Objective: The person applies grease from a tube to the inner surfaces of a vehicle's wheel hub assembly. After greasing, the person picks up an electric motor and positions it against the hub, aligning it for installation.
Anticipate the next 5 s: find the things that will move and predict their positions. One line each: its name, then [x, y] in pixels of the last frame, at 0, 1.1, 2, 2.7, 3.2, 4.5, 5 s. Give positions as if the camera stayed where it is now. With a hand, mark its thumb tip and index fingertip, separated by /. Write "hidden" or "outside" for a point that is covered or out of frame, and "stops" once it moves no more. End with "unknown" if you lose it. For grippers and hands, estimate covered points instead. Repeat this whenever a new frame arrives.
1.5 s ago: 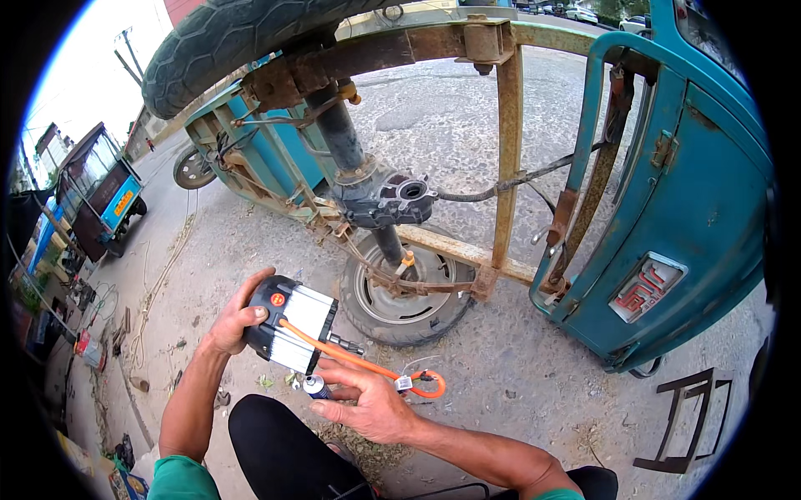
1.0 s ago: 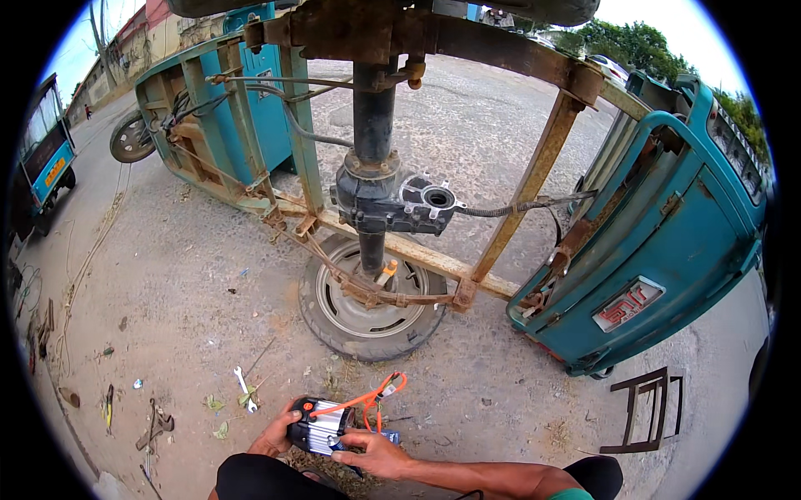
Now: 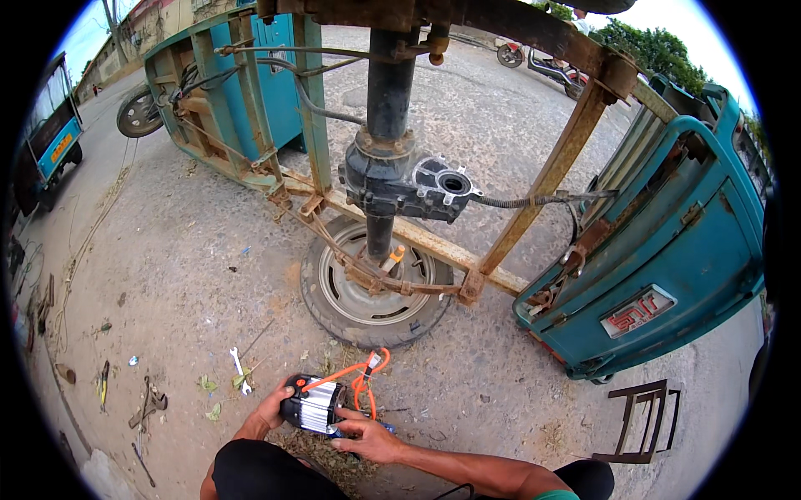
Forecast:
black and silver electric motor with orange cable: [314, 405] [313, 403] [319, 394] [322, 392] [325, 391] [320, 381] [320, 381]
dark blue grease tube: [339, 434] [374, 393] [443, 305] [477, 189] [462, 172] [460, 164] [457, 164]
left hand: [293, 390]/[302, 376] [289, 382]/[302, 375] [303, 368]/[316, 376] [306, 365]/[316, 373] [305, 368]/[302, 371] [383, 143]/[359, 131] [385, 145]/[359, 132]
right hand: [332, 444]/[329, 428] [367, 403]/[365, 387] [428, 312]/[429, 300] [462, 198]/[471, 195] [449, 178]/[470, 178] [450, 172]/[460, 168] [449, 172]/[458, 167]

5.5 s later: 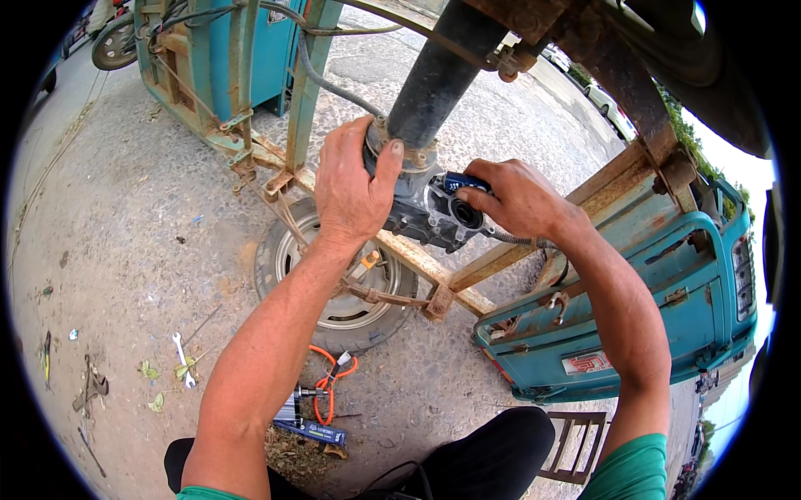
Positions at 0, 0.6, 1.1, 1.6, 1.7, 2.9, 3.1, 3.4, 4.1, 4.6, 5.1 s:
right hand: [463, 191]/[471, 184] [464, 186]/[475, 180] [466, 185]/[477, 181] [469, 185]/[485, 184] [469, 184]/[486, 183] [480, 188]/[493, 183] stops

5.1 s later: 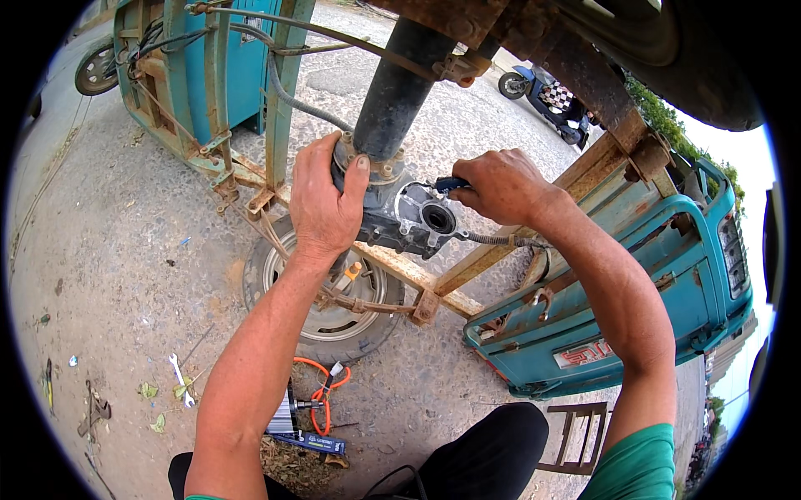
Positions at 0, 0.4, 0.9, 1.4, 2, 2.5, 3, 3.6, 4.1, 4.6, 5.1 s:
right hand: [455, 193]/[469, 188] [455, 186]/[466, 179] [451, 185]/[461, 177] [452, 181]/[460, 175] [456, 189]/[467, 184] [454, 190]/[466, 185] [455, 192]/[466, 187] [457, 196]/[467, 187] [458, 198]/[469, 191] [464, 201]/[471, 192] [470, 204]/[476, 194]

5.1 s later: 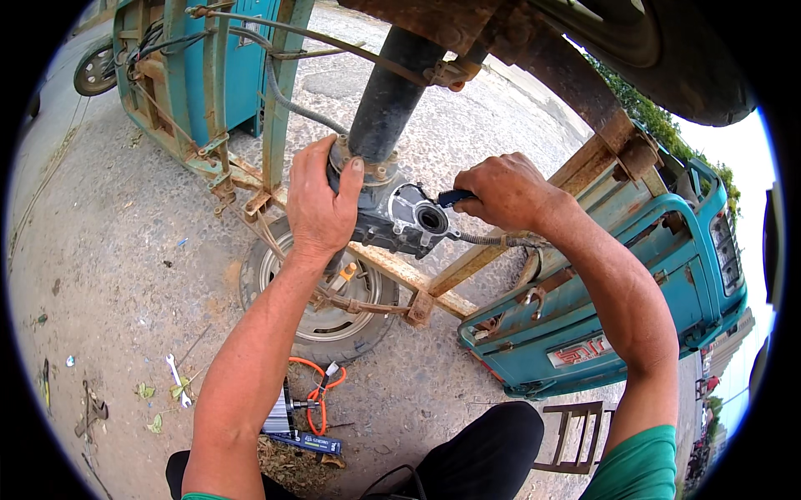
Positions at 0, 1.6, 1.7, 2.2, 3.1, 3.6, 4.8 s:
dark blue grease tube: [458, 196] [469, 197] [472, 190] [471, 189] [457, 170] [471, 182] [469, 178]
right hand: [464, 205]/[470, 196] [471, 203]/[478, 190] [471, 199]/[480, 186] [470, 200]/[479, 187] [450, 175]/[462, 170] [449, 186]/[453, 198] [448, 185]/[454, 199]

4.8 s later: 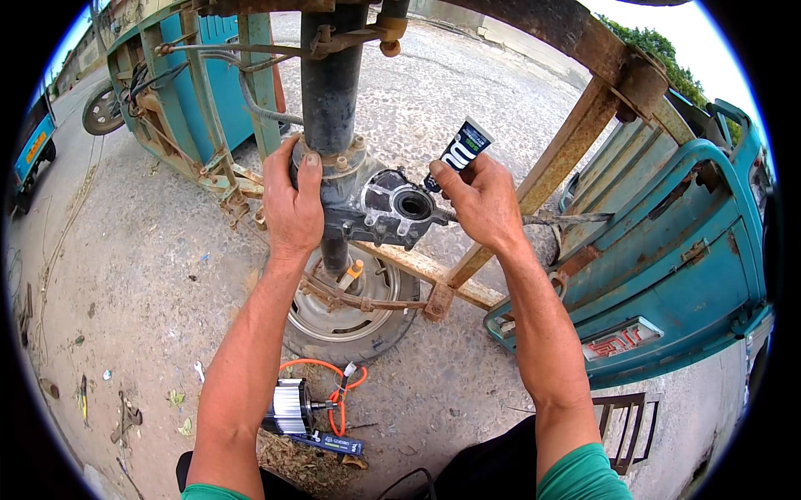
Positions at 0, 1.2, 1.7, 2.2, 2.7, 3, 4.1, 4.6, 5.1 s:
dark blue grease tube: [458, 154] [461, 159] [465, 161] [473, 159] [466, 164] [463, 166] [456, 173] [451, 173] [444, 172]
right hand: [432, 165]/[447, 180] [437, 173]/[453, 184] [437, 176]/[456, 187] [443, 173]/[458, 186] [443, 177]/[454, 185] [439, 179]/[453, 191] [435, 194]/[454, 201] [429, 196]/[449, 202] [422, 197]/[442, 203]

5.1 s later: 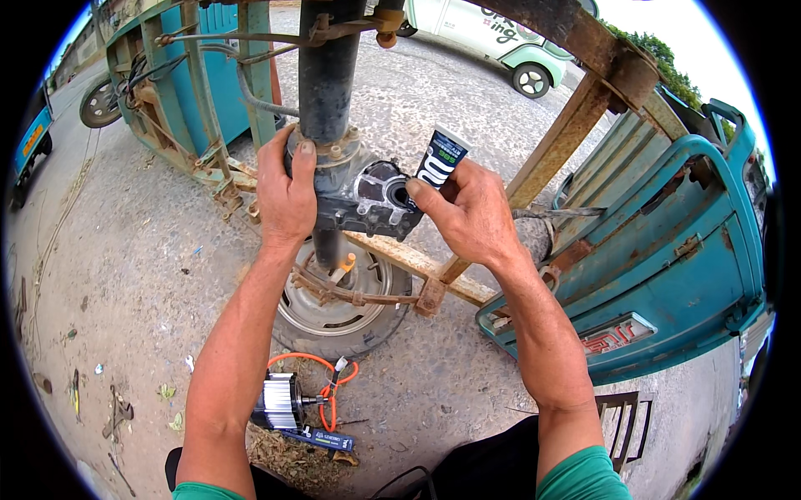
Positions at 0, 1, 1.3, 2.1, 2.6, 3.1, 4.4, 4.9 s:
dark blue grease tube: [437, 164] [428, 162] [426, 159] [416, 156] [414, 151] [418, 153] [411, 145] [409, 139]
right hand: [414, 188]/[434, 195] [405, 185]/[425, 192] [401, 185]/[421, 191] [393, 179]/[414, 185] [389, 175]/[410, 180] [390, 174]/[409, 180] [388, 164]/[409, 172] [388, 157]/[414, 170]

